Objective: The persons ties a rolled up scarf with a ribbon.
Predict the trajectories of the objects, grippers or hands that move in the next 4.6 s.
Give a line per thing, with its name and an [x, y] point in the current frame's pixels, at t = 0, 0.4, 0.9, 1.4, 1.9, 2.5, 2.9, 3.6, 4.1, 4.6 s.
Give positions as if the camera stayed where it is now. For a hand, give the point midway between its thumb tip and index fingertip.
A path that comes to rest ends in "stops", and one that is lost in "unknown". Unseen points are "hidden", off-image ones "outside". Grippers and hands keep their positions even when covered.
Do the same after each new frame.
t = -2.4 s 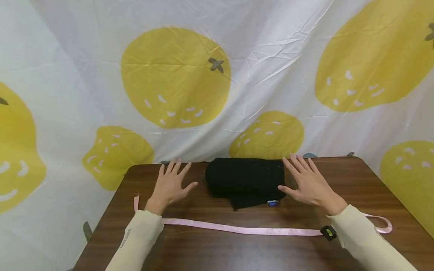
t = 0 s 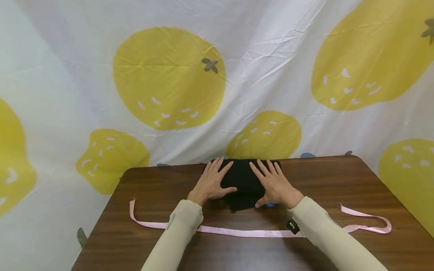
black rolled-up scarf: [241, 180] [243, 181] [243, 180] [242, 178] [243, 177] [242, 177] [241, 176] [237, 175] [233, 174] [230, 178]
left hand: [236, 172] [235, 180] [233, 177] [231, 174] [231, 171] [232, 172] [230, 172] [223, 171] [217, 171] [213, 174]
right hand: [254, 181] [255, 184] [257, 182] [258, 179] [260, 172] [262, 173] [261, 172] [254, 173] [249, 176] [248, 180]

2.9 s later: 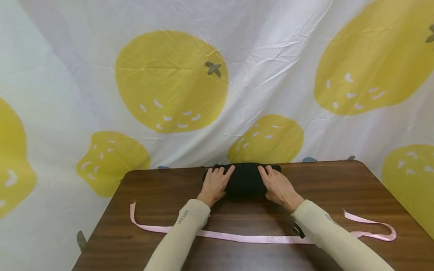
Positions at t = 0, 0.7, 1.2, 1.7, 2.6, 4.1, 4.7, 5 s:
black rolled-up scarf: [243, 180] [239, 178] [235, 178] [232, 182] [236, 188] [246, 203] [247, 212] [247, 215]
left hand: [232, 175] [224, 174] [218, 174] [215, 177] [218, 179] [230, 183] [235, 185] [237, 185]
right hand: [263, 176] [256, 177] [251, 180] [250, 184] [248, 194] [240, 222] [237, 234] [236, 237]

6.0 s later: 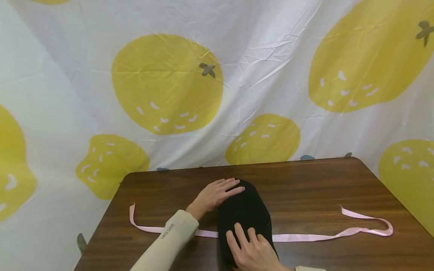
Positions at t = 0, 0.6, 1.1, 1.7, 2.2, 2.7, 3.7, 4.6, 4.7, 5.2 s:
right hand: [229, 235] [224, 239] [221, 252] [222, 256] [229, 251] [244, 226] [271, 215] [272, 225] [271, 225] [271, 222]

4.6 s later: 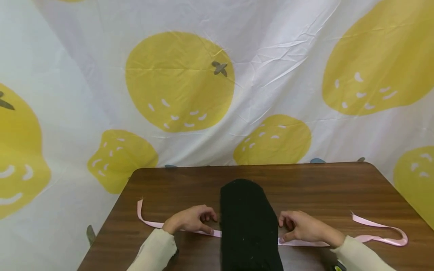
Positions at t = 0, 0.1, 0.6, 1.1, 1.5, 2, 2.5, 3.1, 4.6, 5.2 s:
pink ribbon: [283, 242] [283, 242] [281, 237] [282, 241] [281, 241] [281, 235] [281, 240] [281, 227] stops
right hand: [280, 228] [279, 227] [278, 224] [281, 228] [281, 233] [282, 228] [282, 229] [278, 217] [285, 223] [291, 220]

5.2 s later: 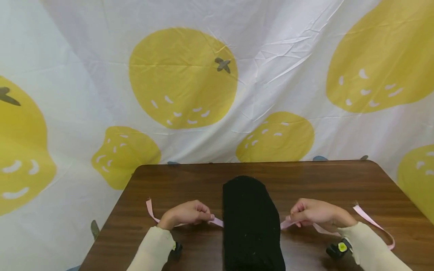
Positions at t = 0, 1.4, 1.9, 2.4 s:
pink ribbon: [284, 224] [277, 215] [274, 213] [272, 212]
left hand: [214, 216] [224, 199] [228, 192] [234, 191]
right hand: [294, 217] [277, 204] [271, 199] [265, 196]

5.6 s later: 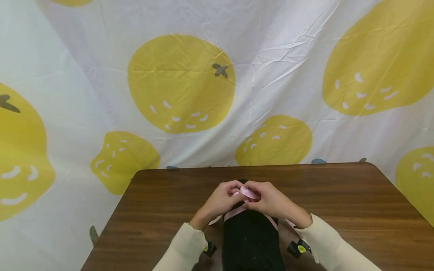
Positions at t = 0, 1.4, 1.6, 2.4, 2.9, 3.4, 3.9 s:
left hand: [249, 191] [242, 178] [239, 176] [235, 175] [232, 173] [228, 172] [219, 171]
right hand: [243, 196] [246, 194] [247, 192] [250, 182] [253, 179] [258, 178] [265, 175]

